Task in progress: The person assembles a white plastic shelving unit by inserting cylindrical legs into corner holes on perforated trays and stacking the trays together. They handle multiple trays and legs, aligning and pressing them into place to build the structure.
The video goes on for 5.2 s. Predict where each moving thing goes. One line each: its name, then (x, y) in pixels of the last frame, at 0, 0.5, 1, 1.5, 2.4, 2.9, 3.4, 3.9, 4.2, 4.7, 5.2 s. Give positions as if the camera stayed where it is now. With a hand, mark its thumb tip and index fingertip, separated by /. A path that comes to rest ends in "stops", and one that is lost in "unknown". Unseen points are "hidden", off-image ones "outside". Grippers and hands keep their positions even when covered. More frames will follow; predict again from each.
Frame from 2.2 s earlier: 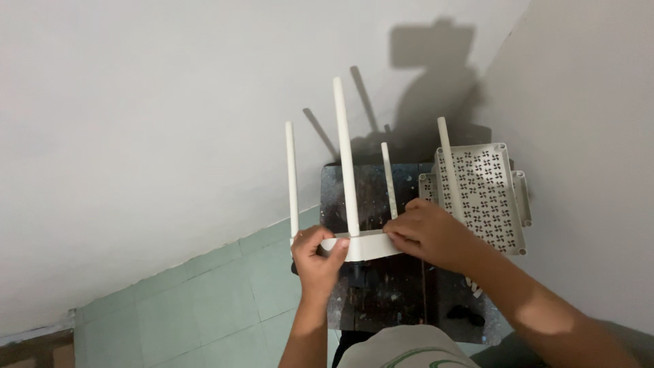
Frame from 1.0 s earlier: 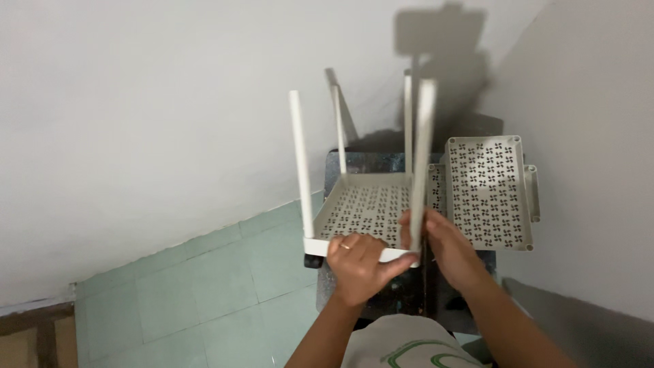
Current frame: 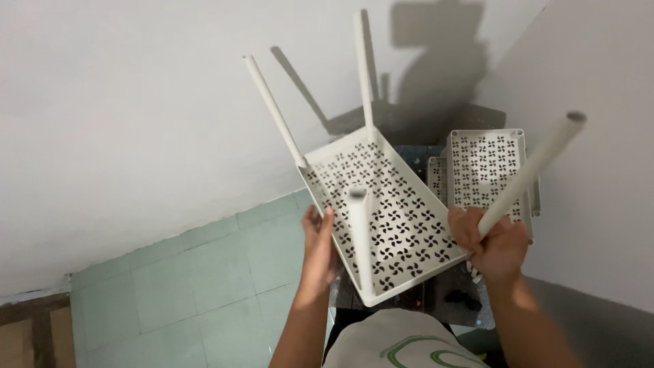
white perforated tray with casters: (380, 217) (352, 194) (353, 196) (362, 201) (362, 204) (365, 210) (367, 203) (365, 201) (363, 204) (394, 209) (392, 215)
white cylindrical leg: (526, 176) (516, 215) (520, 238) (535, 273) (538, 281) (532, 278) (541, 282) (537, 280) (540, 253) (539, 323) (542, 325)
white cylindrical leg: (362, 243) (434, 315) (451, 332) (405, 333) (408, 334) (420, 337) (414, 333) (410, 331) (417, 333) (395, 337) (392, 339)
white cylindrical leg: (274, 110) (264, 130) (286, 149) (265, 155) (300, 155) (344, 158) (331, 156) (316, 148) (272, 140) (320, 147) (345, 135)
white cylindrical leg: (364, 74) (359, 56) (392, 60) (391, 60) (428, 66) (448, 86) (457, 70) (441, 73) (374, 67) (472, 81) (480, 82)
left hand: (331, 211)/(320, 200) (334, 224)/(318, 204) (338, 230)/(318, 209) (340, 234)/(323, 209) (344, 238)/(325, 209) (349, 248)/(330, 215) (351, 242)/(331, 210) (344, 235)/(327, 205) (342, 235)/(324, 206) (359, 242)/(346, 207) (358, 244)/(346, 207)
right hand: (521, 221)/(483, 243) (416, 228)/(417, 214) (392, 210)/(395, 209) (396, 200)/(395, 203) (388, 203)/(391, 197) (389, 204)/(391, 201) (394, 202)/(397, 194) (404, 196)/(407, 194) (421, 151)/(445, 123) (346, 177)/(346, 156) (348, 173)/(351, 170)

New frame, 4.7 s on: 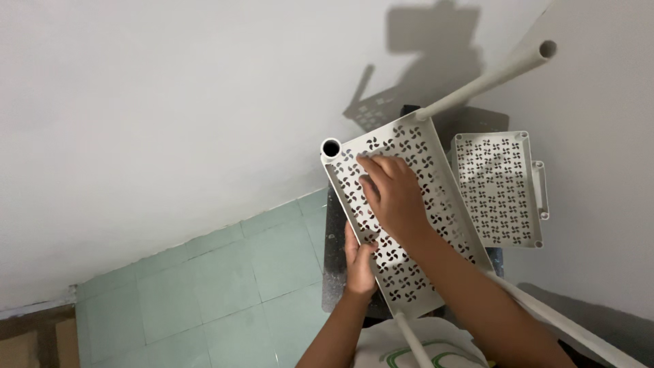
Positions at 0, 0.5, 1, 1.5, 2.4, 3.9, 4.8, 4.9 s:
white perforated tray with casters: (407, 213) (406, 219) (390, 211) (388, 201) (379, 193) (383, 227) (376, 230) (376, 229)
white cylindrical leg: (562, 325) (566, 327) (566, 325) (541, 271) (543, 214) (454, 178) (463, 179) (461, 177)
white cylindrical leg: (414, 342) (412, 345) (397, 342) (398, 337) (413, 319) (369, 244) (374, 261) (371, 259)
white cylindrical leg: (330, 151) (355, 139) (312, 129) (279, 130) (260, 124) (312, 130) (304, 143) (302, 142)
white cylindrical leg: (484, 82) (493, 82) (445, 77) (385, 60) (358, 59) (385, 112) (374, 119) (373, 118)
left hand: (373, 247)/(358, 212) (372, 248)/(358, 211) (359, 236)/(352, 204) (355, 228)/(345, 198) (350, 222)/(336, 196) (348, 226)/(345, 213) (346, 234)/(342, 221) (345, 233)/(342, 220)
right hand: (361, 182)/(361, 161) (362, 177)/(366, 175) (415, 203)/(433, 206) (478, 255)/(483, 240) (494, 212)/(487, 218) (472, 211)/(448, 210) (466, 209)/(470, 200) (463, 210)/(466, 200)

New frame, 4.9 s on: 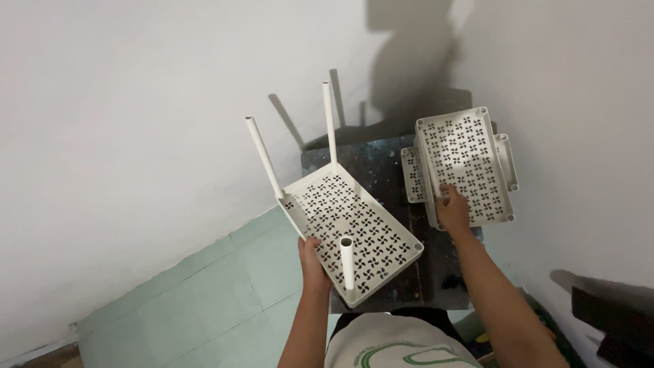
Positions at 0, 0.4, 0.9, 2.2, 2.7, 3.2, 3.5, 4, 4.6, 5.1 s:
white perforated tray with casters: (348, 233) (345, 226) (355, 221) (337, 231) (348, 237) (349, 244) (351, 244) (356, 258) (369, 290) (373, 290)
white cylindrical leg: (433, 167) (429, 187) stops
white cylindrical leg: (347, 264) (394, 240) (383, 249) (375, 257) (425, 208) (437, 171) (433, 189) stops
white cylindrical leg: (264, 157) (259, 165) (263, 164) (261, 170) (292, 166) (276, 177) (282, 177) (368, 190) (335, 202) (329, 218)
white cylindrical leg: (330, 124) (313, 126) (323, 119) (312, 140) (345, 143) (333, 148) (339, 146) (415, 171) (454, 216) (458, 222)
left hand: (318, 241)/(315, 228) (325, 238)/(314, 228) (329, 235)/(321, 225) (320, 240)/(311, 231) (330, 245)/(322, 232) (326, 253)/(319, 242) (328, 254)/(319, 242) (344, 264)/(335, 256) (334, 279)/(337, 265) (338, 282)/(342, 266)
right hand: (439, 200)/(442, 189) (436, 227)/(426, 209) (369, 268)/(373, 273) (352, 282)/(365, 281) (389, 259)/(396, 264) (440, 210)/(447, 208) (432, 202)/(443, 200) (343, 195)/(340, 189) (320, 204)/(328, 215) (308, 212)/(325, 225)

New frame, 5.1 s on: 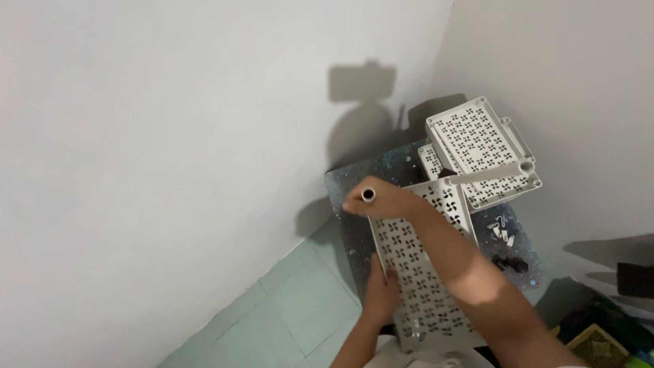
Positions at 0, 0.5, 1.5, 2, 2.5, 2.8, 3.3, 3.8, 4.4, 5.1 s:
white perforated tray with casters: (425, 266) (433, 270) (414, 280) (383, 276) (362, 261) (371, 256) (389, 247) (398, 255) (369, 277) (380, 280)
white cylindrical leg: (368, 197) (391, 186) (418, 214) (472, 181) (511, 183) (472, 148) (447, 165) (455, 161) stops
white cylindrical leg: (488, 174) (522, 194) (535, 252) (467, 222) (391, 166) (395, 163) (405, 163) (458, 176) (426, 236) (426, 249)
left hand: (388, 268)/(386, 253) (389, 264)/(388, 250) (374, 270)/(373, 253) (356, 271)/(354, 250) (330, 259)/(332, 251) (336, 256)/(335, 248) (353, 248)/(350, 246) (366, 248)/(359, 251) (339, 265)/(340, 265) (344, 265)/(347, 266)
right hand: (345, 196)/(364, 206) (362, 189)/(378, 199) (384, 208)/(398, 214) (434, 195)/(444, 205) (500, 196)/(496, 185) (480, 167)/(482, 162) (445, 171)/(447, 164) (474, 185)/(447, 180) (424, 216)/(406, 235) (437, 239)/(411, 245)

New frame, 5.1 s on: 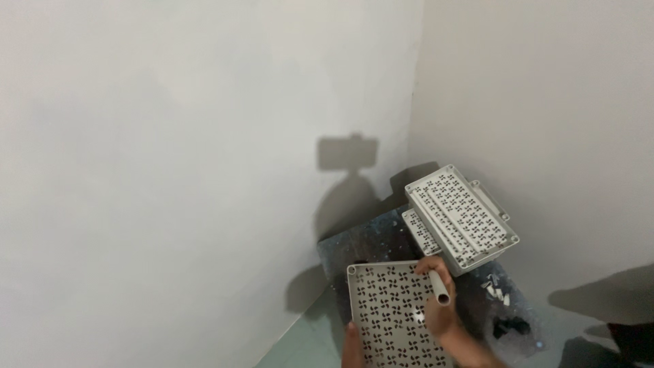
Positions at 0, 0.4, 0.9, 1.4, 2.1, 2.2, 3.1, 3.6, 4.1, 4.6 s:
white perforated tray with casters: (396, 327) (411, 319) (439, 299) (447, 281) (449, 275) (442, 277) (448, 274) (456, 284) (449, 283) (434, 263)
white cylindrical leg: (437, 284) (442, 263) (490, 251) (493, 237) (514, 203) (486, 202) (476, 186) (447, 191) (452, 211) (500, 179)
left hand: (358, 315)/(361, 316) (373, 302)/(376, 305) (400, 283)/(402, 288) (402, 274)/(405, 280) (399, 277)/(404, 282) (398, 277)/(404, 281) (399, 274)/(407, 276) (407, 282)/(415, 290) (404, 276)/(409, 277) (405, 269)/(410, 274)
right hand: (446, 273)/(423, 283) (434, 244)/(438, 263) (470, 240)/(479, 252) (497, 228)/(479, 243) (488, 194)/(477, 214) (463, 190)/(469, 212) (476, 193)/(463, 196) (447, 212)/(455, 210) (449, 226)/(463, 228) (466, 173)/(463, 182)

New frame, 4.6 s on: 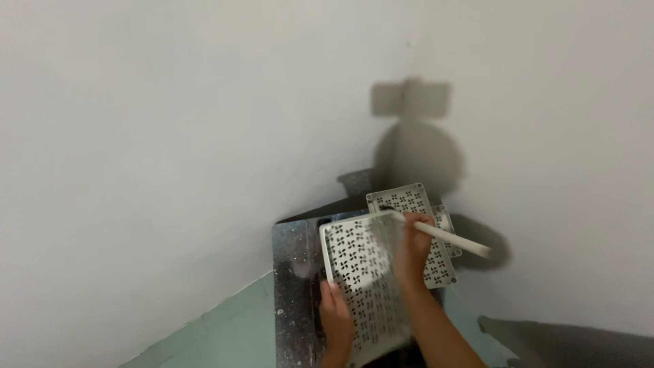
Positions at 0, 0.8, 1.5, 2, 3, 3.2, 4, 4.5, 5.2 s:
white perforated tray with casters: (368, 286) (322, 294) (321, 293) (343, 305) (303, 302) (299, 297) (300, 299) (295, 307) (298, 314)
white cylindrical leg: (441, 234) (413, 197) (403, 232) (426, 227) stops
black caster wheel: hidden hidden hidden hidden (322, 306) (330, 311) (373, 292) (390, 321) (393, 300)
left hand: (335, 286)/(342, 290) (286, 301)/(290, 294) (270, 299)/(281, 295) (308, 278)/(321, 278) (299, 290)/(312, 289) (304, 294)/(315, 294) (277, 277)/(279, 272) (268, 299)/(274, 306) (269, 309)/(276, 317)
right hand: (413, 215)/(410, 221) (405, 219)/(404, 218) (406, 247)/(411, 238) (382, 223)/(369, 239) (321, 299)/(312, 307) (318, 306)/(314, 306) (378, 278)/(367, 296) (380, 310)/(384, 315) (391, 294)/(401, 301)

